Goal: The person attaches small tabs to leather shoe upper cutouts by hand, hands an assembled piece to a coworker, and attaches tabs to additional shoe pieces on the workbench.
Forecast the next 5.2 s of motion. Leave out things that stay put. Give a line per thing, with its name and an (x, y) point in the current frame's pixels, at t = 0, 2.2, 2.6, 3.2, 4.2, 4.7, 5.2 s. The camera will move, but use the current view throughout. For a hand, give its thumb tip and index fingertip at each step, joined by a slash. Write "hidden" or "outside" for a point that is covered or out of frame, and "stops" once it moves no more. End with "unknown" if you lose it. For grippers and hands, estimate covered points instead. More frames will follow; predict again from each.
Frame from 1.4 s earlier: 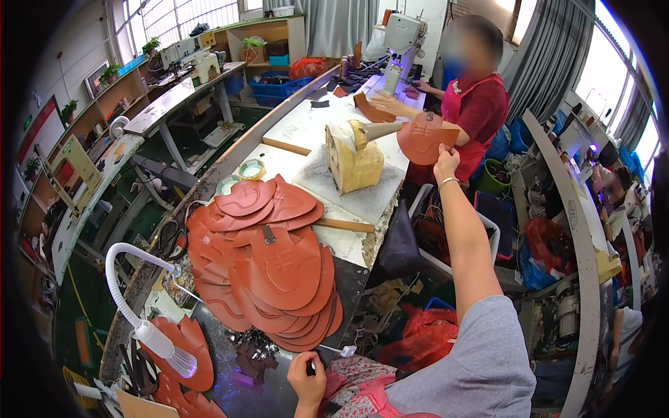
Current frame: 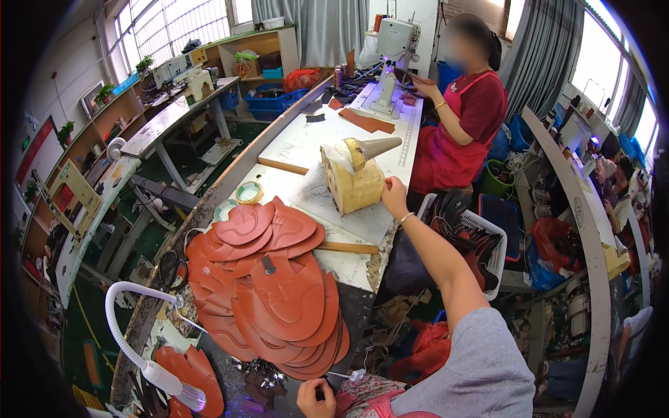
red-brown leather shoe upper: hidden (426, 71) (426, 71) (426, 71) (426, 71) (419, 94) (432, 74)
left hand: (323, 383)/(321, 379) (309, 376)/(307, 371) (320, 379)/(315, 374) (325, 381)/(319, 377) (363, 284)/(357, 283) (422, 253)/(418, 252) (414, 192)/(401, 179)
right hand: (382, 182)/(384, 184) (371, 190)/(372, 189) (369, 192)/(370, 190) (367, 187)/(368, 187) (368, 204)/(370, 200) (426, 113)/(419, 115) (435, 81)/(432, 82)

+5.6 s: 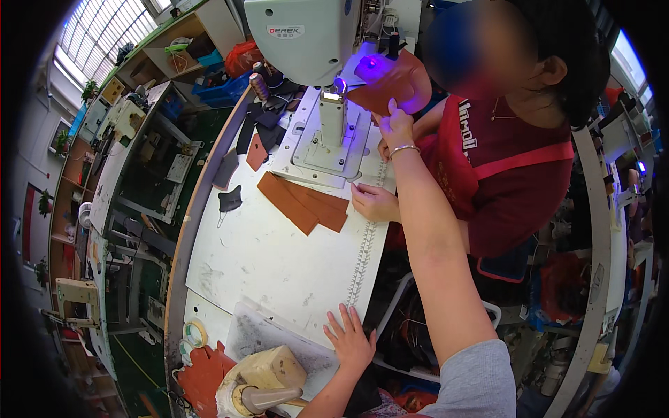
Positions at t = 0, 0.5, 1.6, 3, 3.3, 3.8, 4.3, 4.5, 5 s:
red-brown leather shoe upper: (393, 84) (385, 81) (396, 151) outside stops
right hand: (394, 97)/(393, 94) (387, 96)/(389, 90) (405, 158)/(403, 146) outside outside outside outside outside outside

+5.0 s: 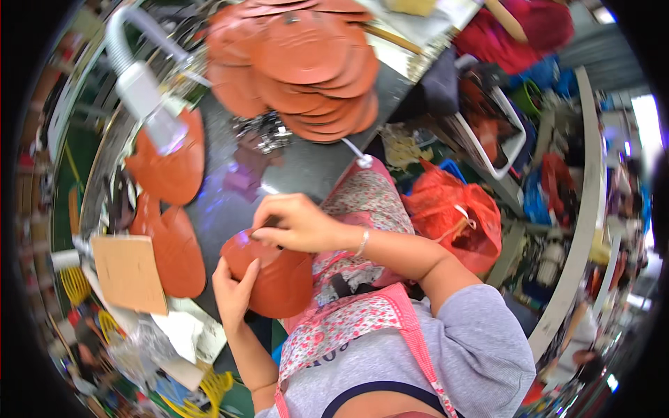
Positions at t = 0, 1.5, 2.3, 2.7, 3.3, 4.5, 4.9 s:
red-brown leather shoe upper: (272, 274) (307, 277) (253, 263) (261, 281) (261, 264) (286, 262) (287, 263)
small dark brown tab: (261, 232) (315, 230) (291, 219) (282, 241) (272, 225) stops
left hand: (256, 260)/(245, 246) (314, 261)/(308, 239) (281, 244)/(281, 224) (273, 269)/(275, 253) (270, 242)/(245, 219) (279, 231)/(282, 233) (281, 235)/(284, 234)
right hand: (261, 233)/(262, 228) (318, 236)/(317, 225) (289, 228)/(290, 223) (285, 243)/(289, 241) (279, 228)/(282, 222) (274, 212)/(285, 211) (276, 213)/(283, 214)

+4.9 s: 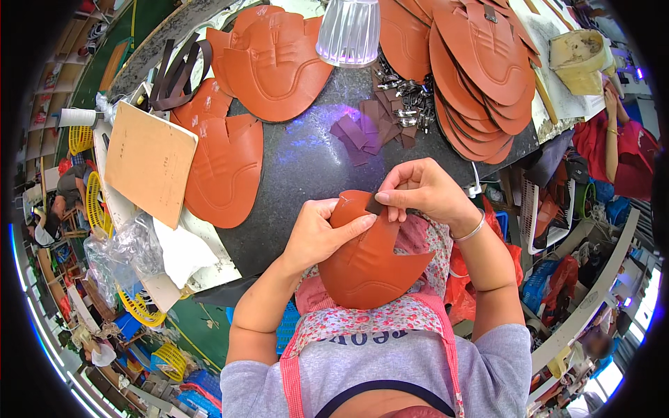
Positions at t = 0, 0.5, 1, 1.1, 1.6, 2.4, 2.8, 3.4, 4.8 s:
red-brown leather shoe upper: (366, 254) (366, 251) (366, 245) (366, 244) (362, 243) (335, 189) (335, 189) (342, 197) (343, 227)
small dark brown tab: (374, 204) (371, 200) (367, 194) (367, 193) (356, 188) (330, 143) (330, 143) (330, 142) (337, 183)
small dark tab with metal fitting: hidden hidden hidden hidden hidden (362, 225) (370, 234) (358, 183) (344, 191)
left hand: (371, 221)/(370, 218) (367, 218)/(366, 214) (364, 213)/(361, 209) (364, 213)/(361, 208) (356, 199)/(353, 200) (368, 239)/(352, 212) (370, 246)/(364, 219) (327, 170)/(294, 152) (345, 203)/(331, 182)
right hand: (381, 197)/(385, 199) (384, 184)/(385, 189) (374, 185)/(379, 188) (374, 184)/(379, 187) (372, 173)/(378, 169) (370, 217)/(361, 222) (374, 231)/(368, 232) (363, 184)/(359, 184) (353, 195)/(356, 175)

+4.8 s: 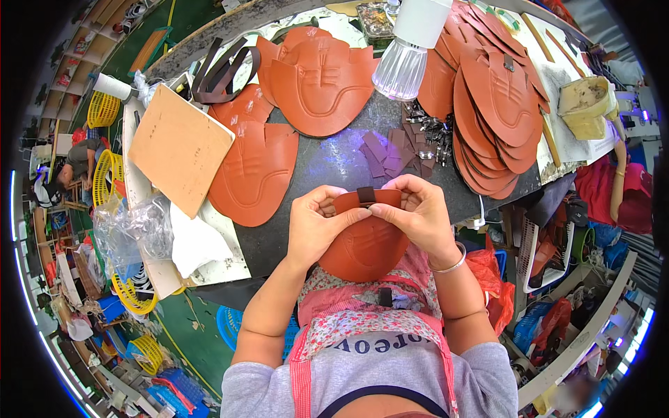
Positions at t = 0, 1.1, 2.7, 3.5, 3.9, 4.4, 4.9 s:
red-brown leather shoe upper: (364, 236) (370, 250) (509, 99) stops
red-brown leather shoe upper: (321, 87) (321, 87) (322, 87) (354, 240) (357, 250) (357, 259) (364, 273)
small dark brown tab: (366, 194) (372, 202) (518, 65) stops
small dark brown tab: hidden hidden hidden hidden (377, 221) (378, 223) (389, 235)
left hand: (366, 216)/(355, 197) (372, 219)/(363, 200) (312, 130)/(325, 109) (362, 224)/(333, 197) (372, 237)/(351, 215) (369, 245)/(361, 224) (373, 253)/(370, 249)
right hand: (374, 210)/(380, 193) (385, 214)/(394, 201) (528, 105)/(544, 104) (402, 188)/(411, 183) (383, 214)/(385, 209) (383, 228)/(387, 220) (386, 235)/(391, 232)

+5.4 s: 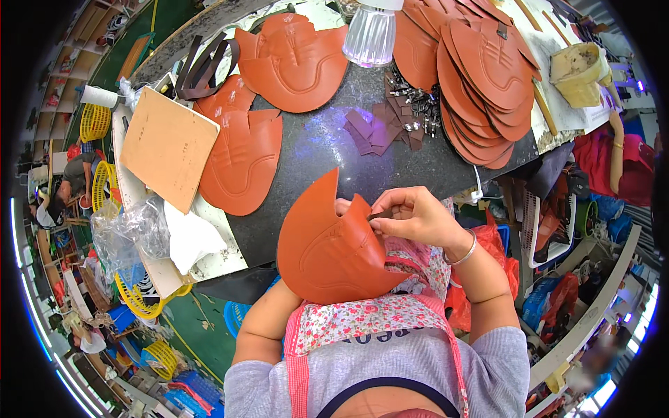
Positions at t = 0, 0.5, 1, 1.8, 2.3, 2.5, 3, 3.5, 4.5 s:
red-brown leather shoe upper: (332, 242) (320, 221) (361, 243) (362, 244) (366, 249) (362, 251) (358, 192) (366, 193) (366, 209)
small dark brown tab: (378, 215) (377, 212) (372, 198) (374, 200) (374, 209) (368, 211) (348, 144) (371, 153) (375, 160)
small dark tab with metal fitting: hidden hidden hidden hidden hidden hidden (408, 113) (383, 222) (374, 178)
left hand: (356, 235)/(364, 218) (254, 194)/(271, 177) (361, 211)/(354, 204) (366, 216)/(365, 211) (364, 227)/(365, 216) (368, 224)/(366, 214) (340, 153)/(323, 133) (380, 235)/(381, 207) (358, 173)/(348, 171)
right hand: (375, 221)/(375, 215) (379, 214)/(383, 211) (379, 201)/(381, 198) (379, 191)/(385, 192) (378, 200)/(385, 196) (373, 199)/(377, 183) (412, 133)/(413, 123) (388, 218)/(381, 218) (380, 181)/(381, 173)

